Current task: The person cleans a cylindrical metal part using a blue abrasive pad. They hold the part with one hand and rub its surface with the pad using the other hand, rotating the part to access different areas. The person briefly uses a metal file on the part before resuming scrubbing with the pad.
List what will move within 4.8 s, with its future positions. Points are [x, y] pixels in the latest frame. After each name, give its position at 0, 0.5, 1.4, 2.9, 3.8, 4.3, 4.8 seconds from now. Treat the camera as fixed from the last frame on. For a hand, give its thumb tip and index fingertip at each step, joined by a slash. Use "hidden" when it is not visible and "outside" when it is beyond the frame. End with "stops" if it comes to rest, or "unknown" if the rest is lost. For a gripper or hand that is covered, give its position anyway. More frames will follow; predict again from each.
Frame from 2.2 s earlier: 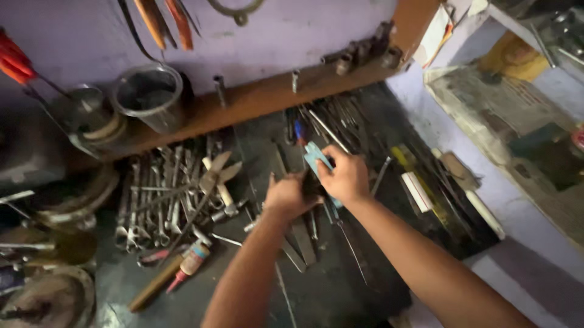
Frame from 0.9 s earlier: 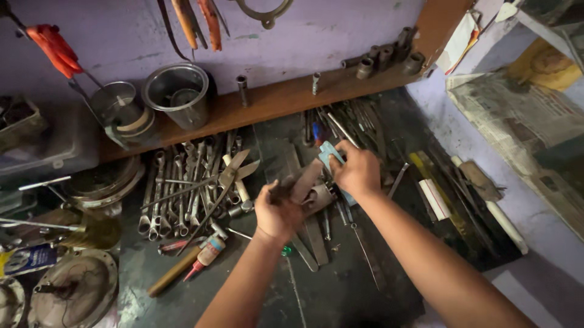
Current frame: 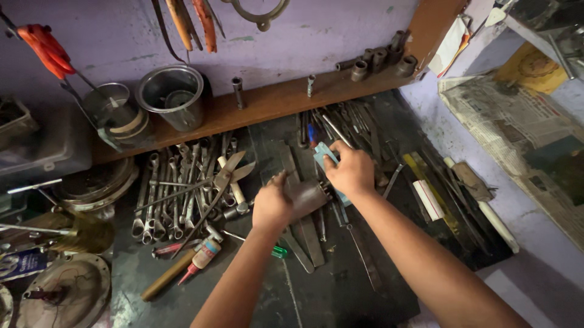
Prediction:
brown piece of sandpaper: [292, 186] [286, 198] [287, 204] [306, 195] [309, 193] [296, 197] [282, 205]
left hand: [281, 190]/[284, 166] [282, 219]/[285, 207] [298, 205]/[288, 181] [312, 196]/[301, 179] [317, 202]/[302, 174] [310, 208]/[296, 179] [296, 217]/[281, 187]

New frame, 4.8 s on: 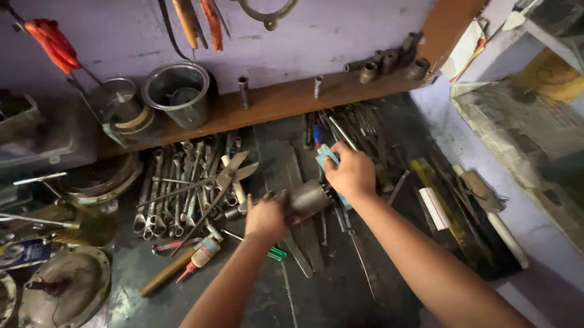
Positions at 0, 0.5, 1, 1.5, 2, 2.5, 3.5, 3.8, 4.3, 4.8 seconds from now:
brown piece of sandpaper: [286, 206] [285, 211] [286, 208] [315, 180] [290, 207] [309, 193] [288, 201] [291, 201] [293, 194] [294, 194]
left hand: [300, 219]/[286, 188] [292, 230]/[285, 191] [294, 225]/[288, 188] [324, 203]/[319, 172] [298, 220]/[286, 188] [319, 202]/[305, 186] [292, 201]/[291, 192] [289, 212]/[295, 195] [295, 200]/[296, 190] [298, 195]/[296, 189]

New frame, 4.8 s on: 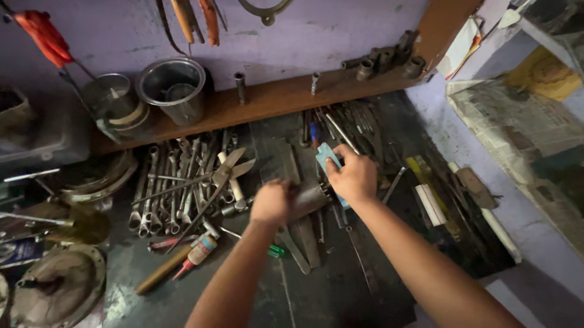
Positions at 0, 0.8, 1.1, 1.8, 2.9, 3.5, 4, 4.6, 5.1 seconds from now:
brown piece of sandpaper: [292, 191] [303, 189] [286, 198] [299, 191] [288, 202] [288, 204] [285, 207] [279, 207] [284, 187]
left hand: [297, 192]/[295, 187] [303, 203]/[305, 189] [287, 197]/[291, 191] [304, 197]/[305, 189] [282, 211]/[295, 201] [281, 218]/[293, 207] [280, 216]/[291, 203] [274, 221]/[284, 207] [284, 185]/[281, 179]

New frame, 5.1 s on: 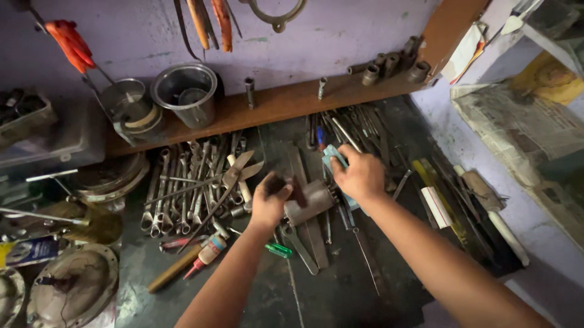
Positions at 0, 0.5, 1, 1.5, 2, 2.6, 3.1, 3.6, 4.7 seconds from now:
metal motor rotor with blue end cover: [319, 196] [315, 197] [315, 197] [315, 194] [319, 196] [314, 193] [314, 194] [312, 192] [312, 184]
brown piece of sandpaper: [289, 190] [303, 181] [311, 179] [323, 145] [329, 149] [305, 182] [305, 185] [300, 186] [292, 195]
left hand: [289, 187]/[287, 182] [297, 177]/[295, 171] [291, 193]/[281, 173] [303, 223]/[285, 195] [303, 228]/[286, 196] [296, 218]/[282, 195] [298, 224]/[283, 189] [299, 220]/[273, 193] [296, 221]/[274, 195]
right hand: [333, 159]/[340, 155] [316, 181]/[308, 173] [322, 186]/[315, 170] [332, 147]/[332, 139] [339, 154]/[337, 148] [318, 183]/[310, 176] [316, 201]/[308, 190] [307, 185]/[305, 182] [298, 203]/[294, 201]

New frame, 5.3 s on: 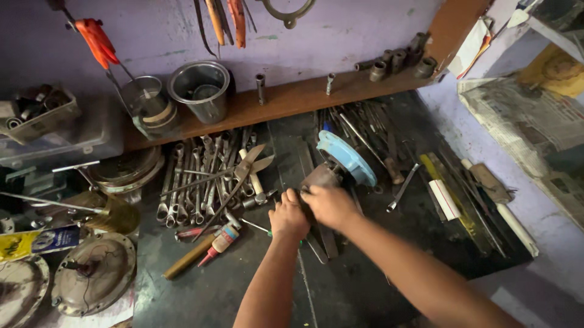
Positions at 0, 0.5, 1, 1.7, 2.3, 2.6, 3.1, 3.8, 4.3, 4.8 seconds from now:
brown piece of sandpaper: [305, 192] [306, 194] [309, 200] [307, 197] [312, 191] [324, 182] [309, 196] [312, 193] stops
right hand: [314, 202]/[305, 197] [310, 202]/[306, 201] [320, 215]/[307, 196] [331, 217]/[304, 186] [313, 215]/[313, 182] [323, 195]/[322, 174] [309, 204]/[306, 188] [328, 197]/[311, 184] [324, 198]/[308, 184] [326, 194]/[308, 180]

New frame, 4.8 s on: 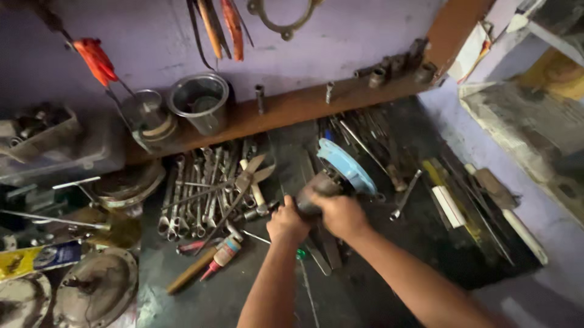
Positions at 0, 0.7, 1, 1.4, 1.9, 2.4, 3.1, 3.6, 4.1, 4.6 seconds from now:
brown piece of sandpaper: [312, 204] [323, 190] [312, 200] [303, 208] [310, 203] [304, 207] [308, 203] [301, 210] [312, 204] [325, 201]
right hand: [326, 206]/[308, 192] [330, 196]/[319, 181] [325, 205]/[311, 189] [313, 217]/[296, 201] [324, 201]/[309, 190] [318, 212]/[300, 200] [320, 205]/[306, 194] [310, 222]/[294, 203] [324, 210]/[312, 196] [333, 207]/[319, 194]

